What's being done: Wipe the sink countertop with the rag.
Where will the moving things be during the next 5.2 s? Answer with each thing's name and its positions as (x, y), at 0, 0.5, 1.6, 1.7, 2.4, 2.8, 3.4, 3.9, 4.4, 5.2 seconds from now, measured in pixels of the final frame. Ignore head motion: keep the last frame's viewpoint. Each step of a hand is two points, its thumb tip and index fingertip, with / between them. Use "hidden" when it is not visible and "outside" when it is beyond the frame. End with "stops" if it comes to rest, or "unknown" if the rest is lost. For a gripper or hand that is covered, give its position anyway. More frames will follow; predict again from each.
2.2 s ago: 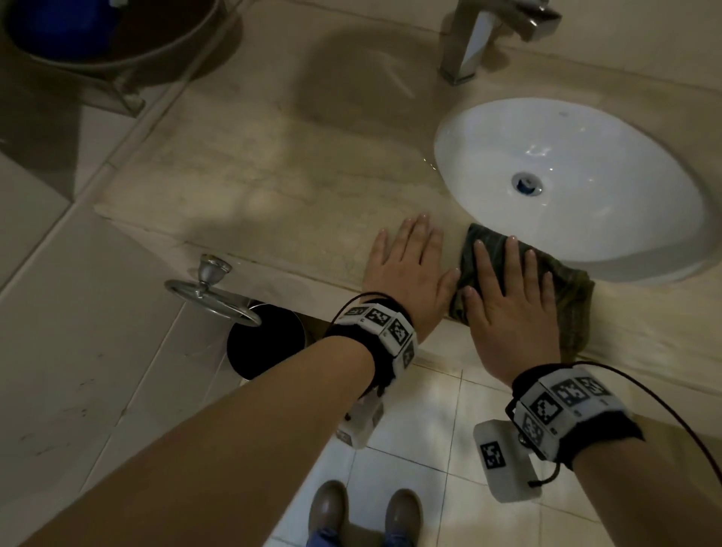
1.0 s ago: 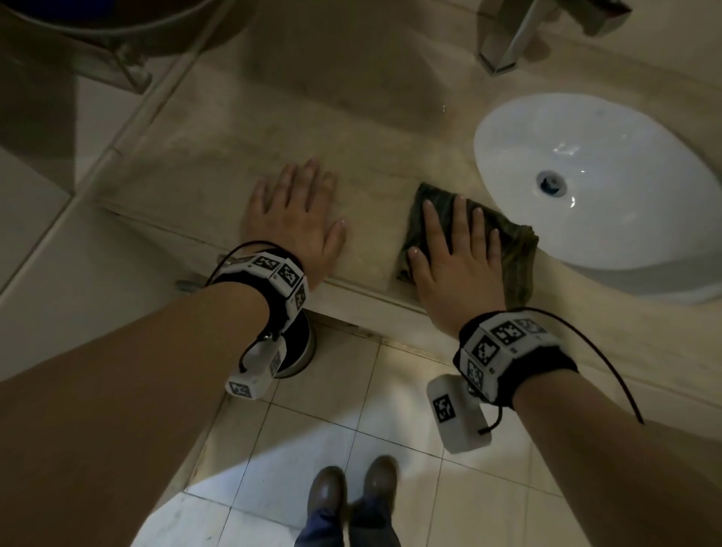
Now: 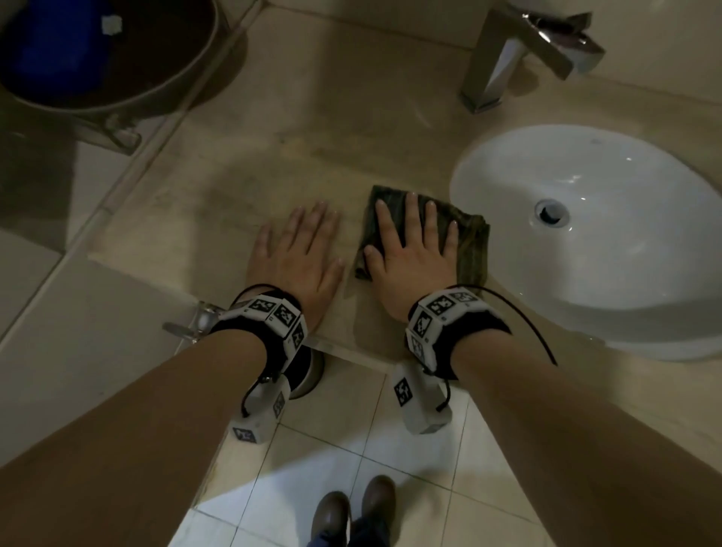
dark green folded rag: (423, 240) (417, 220) (414, 228) (415, 218) (410, 166) (410, 166) (402, 196) (408, 156) (410, 132) (408, 183)
left hand: (338, 255)/(331, 206) (339, 254)/(330, 206) (346, 245)/(326, 189) (352, 227)/(334, 170) (348, 214)/(333, 175) (344, 211)/(333, 172) (343, 215)/(335, 185) (345, 220)/(335, 185) stops
right hand: (369, 245)/(383, 202) (364, 224)/(376, 183) (361, 231)/(377, 189) (364, 222)/(378, 179) (362, 175)/(370, 135) (363, 176)/(371, 136) (356, 206)/(368, 173) (364, 168)/(375, 130) (368, 149)/(374, 111) (363, 197)/(369, 160)

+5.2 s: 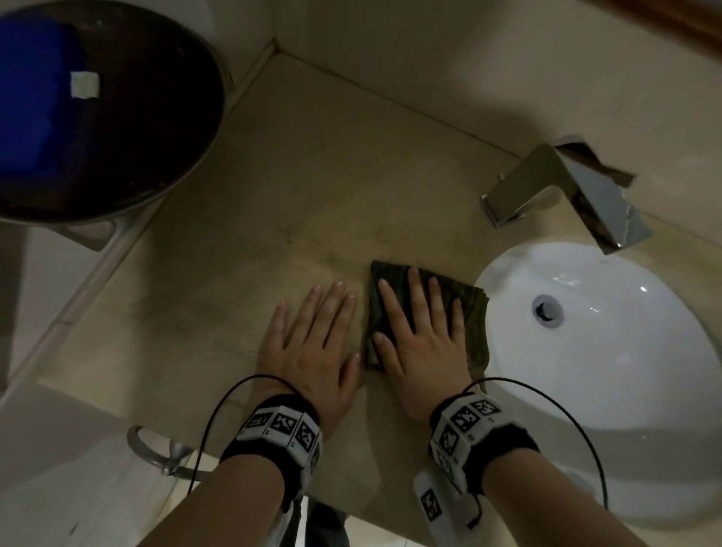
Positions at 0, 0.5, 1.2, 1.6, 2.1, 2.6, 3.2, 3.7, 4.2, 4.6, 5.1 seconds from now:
dark green folded rag: (428, 321) (433, 264) (446, 218) (438, 295) (431, 330) (422, 240) (425, 227) (414, 297) (411, 300) (369, 326) (364, 253)
left hand: (355, 356)/(345, 298) (353, 358)/(343, 301) (353, 359)/(345, 300) (354, 358)/(345, 298) (355, 359)/(344, 302) (354, 362)/(344, 301) (354, 360)/(345, 302) (303, 345)/(287, 279) (222, 326)/(189, 262) (227, 330)/(202, 276) (229, 331)/(202, 279)
right hand: (378, 331)/(386, 282) (387, 272)/(397, 228) (402, 224)/(416, 186) (396, 306)/(404, 259) (386, 339)/(397, 293) (376, 251)/(386, 208) (378, 233)/(390, 193) (361, 305)/(370, 257) (361, 306)/(371, 258) (318, 334)/(339, 280) (312, 258)/(331, 216)

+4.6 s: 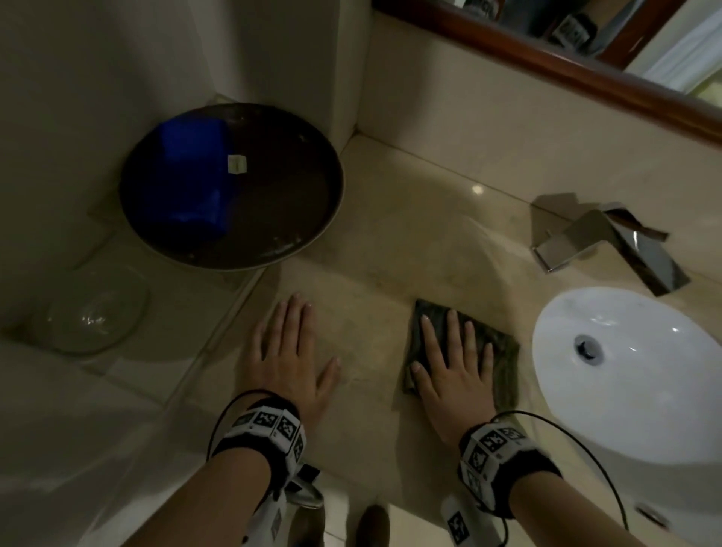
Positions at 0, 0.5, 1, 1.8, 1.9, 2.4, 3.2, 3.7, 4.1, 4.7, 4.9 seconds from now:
dark green folded rag: (461, 356) (445, 295) (427, 235) (419, 228) (420, 237) (422, 241) (415, 188) (396, 166) (388, 162) (398, 187) (400, 187)
left hand: (336, 360)/(306, 313) (335, 361)/(305, 316) (333, 363)/(301, 317) (332, 361)/(302, 315) (331, 361)/(301, 317) (380, 250)/(358, 224) (373, 271)/(356, 241) (372, 269)/(354, 241) stops
right hand: (418, 363)/(428, 318) (400, 299)/(413, 263) (385, 241)/(395, 208) (378, 236)/(386, 205) (377, 244)/(385, 211) (379, 250)/(386, 215) (377, 201)/(385, 166) (354, 177)/(367, 149) (347, 170)/(357, 143) (359, 201)/(365, 169) (365, 199)/(368, 166)

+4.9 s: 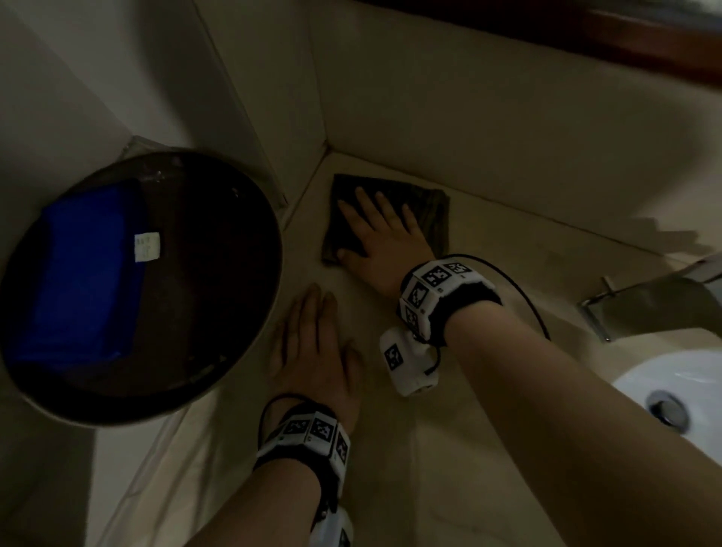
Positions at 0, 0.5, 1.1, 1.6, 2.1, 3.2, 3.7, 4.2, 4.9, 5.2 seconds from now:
dark green folded rag: (386, 224) (468, 225) (459, 222) (451, 223) (540, 258) (543, 343) (479, 352) (377, 363) (380, 356) (325, 320)
left hand: (345, 347)/(324, 302) (348, 348)/(327, 300) (347, 346)/(328, 297) (347, 348)/(328, 299) (347, 348)/(327, 299) (343, 342)/(325, 295) (304, 366)/(278, 316) (296, 398)/(265, 339) (436, 391)/(421, 325) (369, 337)/(353, 281)
right hand: (339, 249)/(343, 200) (430, 240)/(434, 196) (399, 233)/(419, 192) (401, 238)/(413, 193) (481, 263)/(502, 221) (478, 342)/(499, 294) (413, 356)/(440, 308) (312, 382)/(331, 325) (483, 401)/(526, 354) (483, 401)/(525, 353)

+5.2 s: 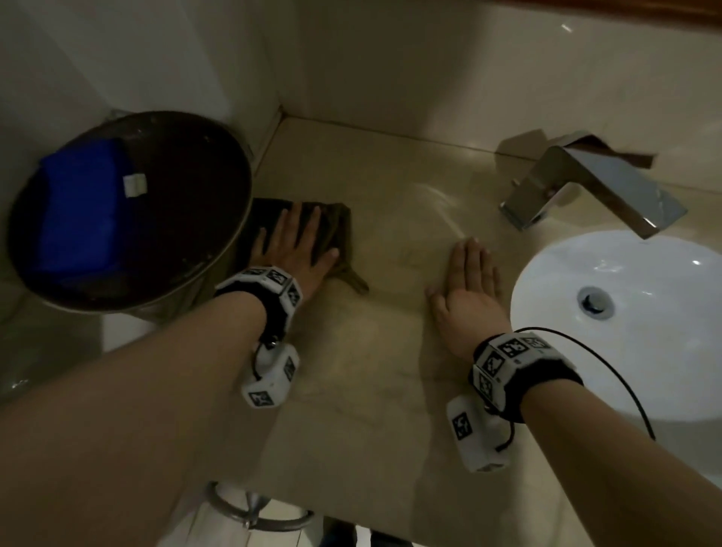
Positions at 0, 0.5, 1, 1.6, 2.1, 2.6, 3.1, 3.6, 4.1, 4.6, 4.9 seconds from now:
dark green folded rag: (296, 242) (291, 238) (392, 238) (299, 216) (298, 328) (277, 280) (249, 338) (224, 339) (249, 448) (289, 368) (289, 359)
left hand: (334, 251)/(316, 209) (332, 242)/(311, 203) (430, 265)/(429, 218) (341, 221)/(317, 184) (346, 340)/(325, 288) (321, 293)/(303, 247) (301, 347)/(280, 294) (270, 350)/(252, 298) (306, 457)/(273, 389) (340, 387)/(318, 330) (341, 377)/(319, 321)
right hand: (434, 286)/(462, 244) (435, 287)/(463, 245) (436, 288)/(461, 243) (431, 286)/(459, 245) (432, 285)/(457, 245) (435, 285)/(460, 245) (414, 349)/(442, 293) (401, 372)/(434, 317) stops

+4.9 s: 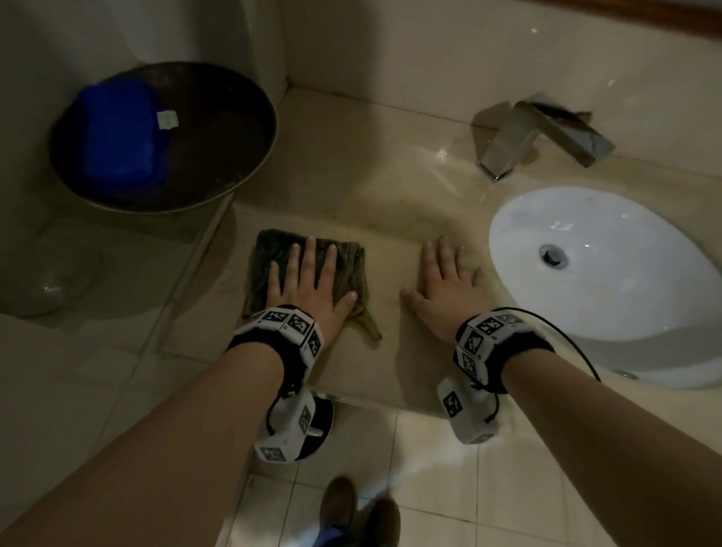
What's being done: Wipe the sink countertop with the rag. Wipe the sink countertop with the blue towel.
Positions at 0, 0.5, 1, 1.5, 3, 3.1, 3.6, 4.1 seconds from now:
dark green folded rag: (306, 277) (328, 303) (418, 341) (431, 296) (520, 348) (533, 361) (661, 408) (658, 394)
left hand: (352, 291)/(331, 246) (374, 310)/(346, 262) (479, 359)/(443, 305) (478, 314)/(453, 267) (517, 382)/(508, 328) (531, 394)/(522, 341) (650, 444)/(645, 386) (653, 426)/(629, 370)
right hand: (405, 286)/(428, 243) (421, 277)/(431, 243) (439, 292)/(439, 255) (494, 316)/(502, 279) (524, 379)/(532, 333) (540, 392)/(546, 344) (687, 453)/(667, 394) (666, 418)/(653, 379)

